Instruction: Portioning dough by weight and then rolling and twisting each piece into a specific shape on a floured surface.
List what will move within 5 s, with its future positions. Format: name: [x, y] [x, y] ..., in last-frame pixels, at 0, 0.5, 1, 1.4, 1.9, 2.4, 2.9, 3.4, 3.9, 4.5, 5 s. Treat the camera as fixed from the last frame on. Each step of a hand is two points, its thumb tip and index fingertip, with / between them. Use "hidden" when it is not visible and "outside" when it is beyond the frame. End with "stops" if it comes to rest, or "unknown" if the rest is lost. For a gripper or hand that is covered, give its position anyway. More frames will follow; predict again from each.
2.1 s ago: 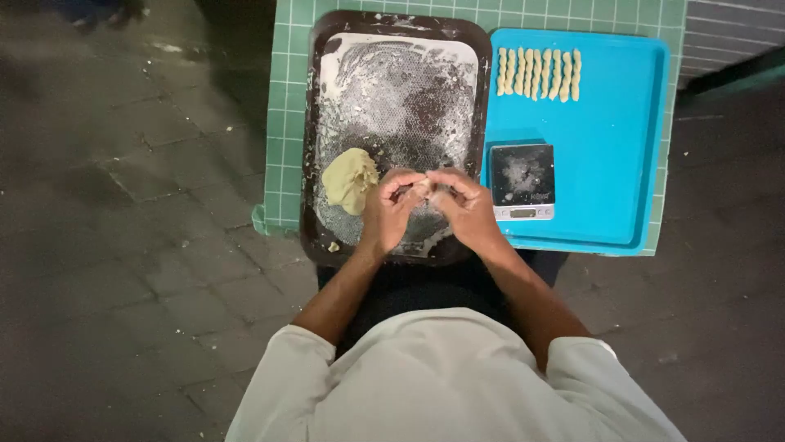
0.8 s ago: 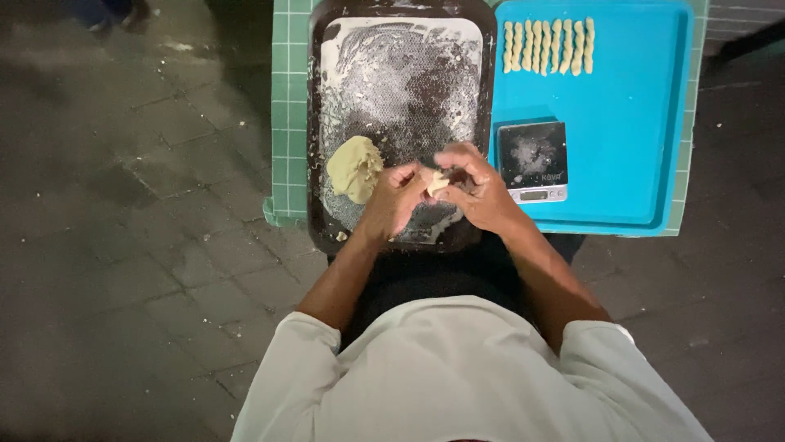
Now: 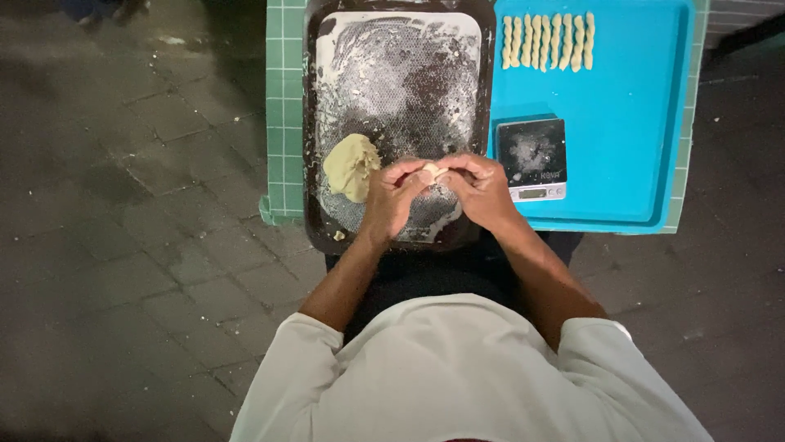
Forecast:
small piece of pale dough: [434, 172] [428, 163] [433, 168] [431, 157] [430, 158] [423, 172] [423, 163] [424, 164] [448, 144] hidden hidden
left hand: [430, 176]/[430, 166] [425, 168]/[426, 161] [430, 172]/[432, 158] [424, 165]/[430, 150] [425, 169]/[425, 159] [413, 175]/[412, 157] [414, 166]/[421, 165] [415, 170]/[421, 154] [366, 138]/[364, 127] [316, 103]/[301, 84] [321, 102]/[301, 86]
right hand: [437, 174]/[439, 163] [427, 173]/[430, 154] [437, 163]/[446, 149] [432, 166]/[436, 150] [435, 157]/[430, 166] [422, 178]/[426, 143] [437, 162]/[425, 157] [424, 166]/[428, 151] [436, 148]/[436, 135] [375, 57]/[386, 9] [385, 78]/[390, 32]

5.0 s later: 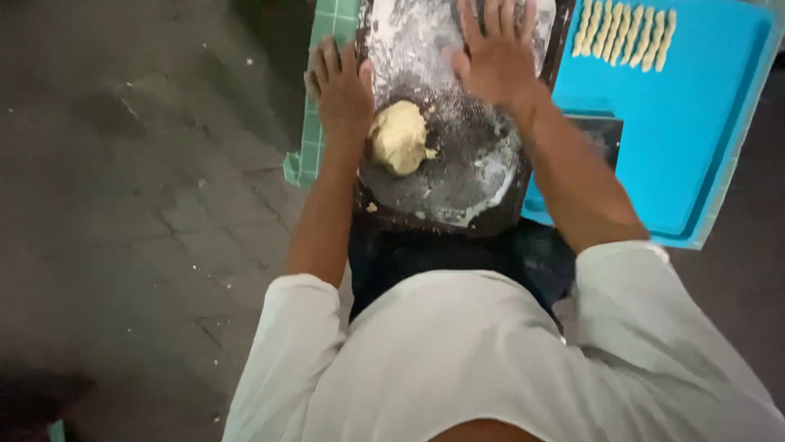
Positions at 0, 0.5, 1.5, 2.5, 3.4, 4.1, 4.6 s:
small piece of pale dough: hidden hidden hidden hidden hidden [483, 128] [490, 100]
right hand: [448, 50]/outside [434, 130]/[450, 86] [431, 79]/[459, 23] [439, 21]/outside [424, 124]/[450, 70] [428, 128]/[451, 81] [435, 73]/[451, 25]

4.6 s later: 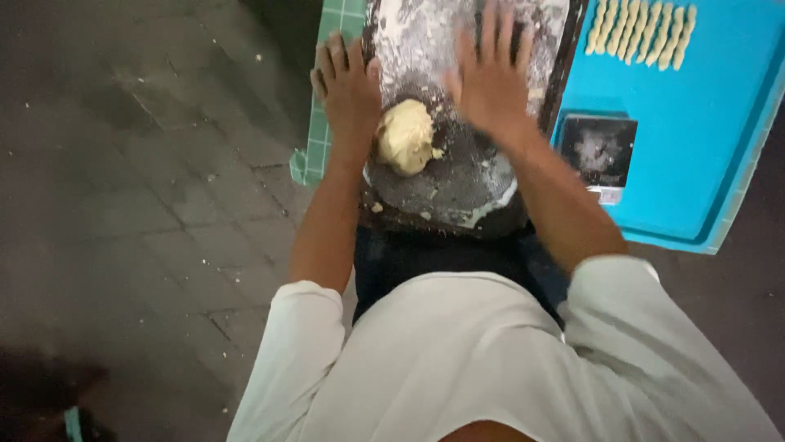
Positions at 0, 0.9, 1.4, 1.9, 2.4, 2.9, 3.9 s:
right hand: [444, 68]/[461, 19] [435, 42]/outside [442, 152]/[469, 103] [442, 149]/[474, 96] [462, 129]/[497, 77] [432, 109]/[453, 57] [447, 123]/[477, 72]

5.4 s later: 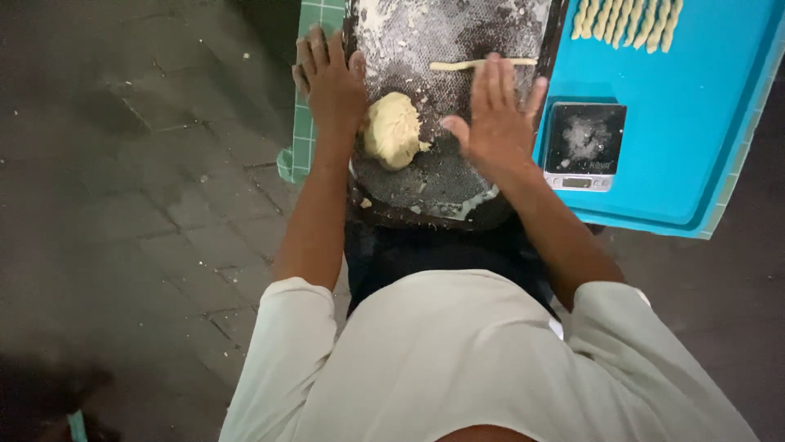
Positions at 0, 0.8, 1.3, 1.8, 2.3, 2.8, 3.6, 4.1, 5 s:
small piece of pale dough: [483, 63] [483, 71] [482, 73] [470, 76] [470, 75] [473, 80] [478, 76] [472, 74] [525, 93]
left hand: [358, 56]/[337, 29] [356, 55]/[337, 29] [359, 56]/[338, 30] [362, 57]/[339, 34] [360, 55]/[338, 32] [357, 56]/[336, 30] [359, 57]/[338, 30] [360, 54]/[339, 29] [505, 96]/[511, 62]
right hand: [444, 114]/[481, 61] [493, 79]/[510, 38] [533, 78]/[528, 77] [430, 125]/[421, 120] [448, 114]/[474, 71] [447, 126]/[484, 77] [413, 109]/[434, 60] [488, 74]/[490, 49] [534, 79]/[522, 69]

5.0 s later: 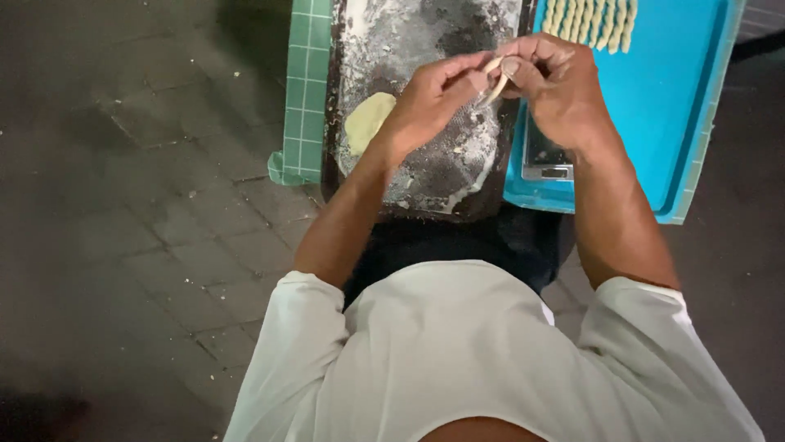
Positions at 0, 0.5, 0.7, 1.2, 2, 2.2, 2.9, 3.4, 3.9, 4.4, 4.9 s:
small piece of pale dough: [499, 74] [507, 80] [505, 82] [499, 84] [509, 109] [510, 115] [516, 131] [521, 142] [521, 142] [532, 143] [525, 147]
left hand: [482, 80]/[486, 54] [492, 86]/[501, 77] [487, 92]/[492, 79] [488, 102]/[492, 88] [490, 123]/[489, 99] [491, 126]/[491, 109] [492, 136]/[493, 110] [506, 147]/[504, 133] [502, 140]/[503, 131] [510, 141]/[511, 131] [513, 152]/[512, 127]
right hand: [507, 62]/[496, 55] [506, 72]/[504, 59] [507, 71]/[502, 61] [507, 69]/[499, 63] [518, 115]/[516, 100] [517, 128]/[517, 113] [520, 126]/[515, 127] [525, 135]/[526, 127] [506, 165]/[519, 143] [537, 143]/[538, 146] [522, 165]/[533, 150]

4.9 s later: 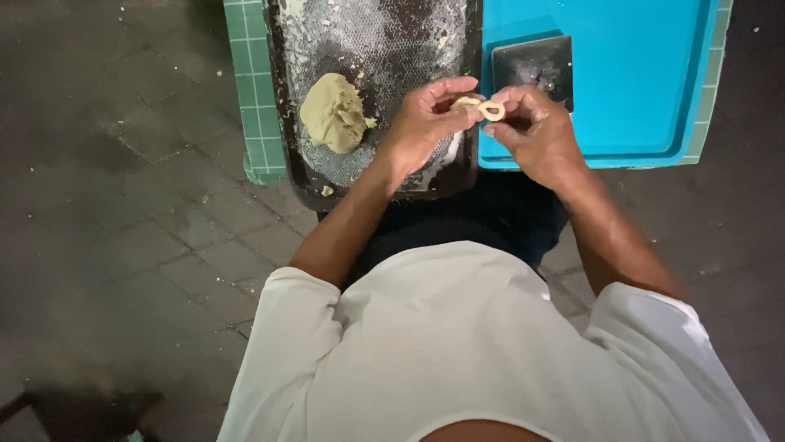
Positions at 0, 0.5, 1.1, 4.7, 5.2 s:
small piece of pale dough: [482, 108] [495, 102] [532, 88] outside outside
left hand: [475, 114]/[475, 85] [481, 107]/[486, 88] [514, 90]/[519, 79] unknown
right hand: [488, 127]/[496, 108] [512, 99]/[504, 94] [558, 84]/[548, 77] outside outside

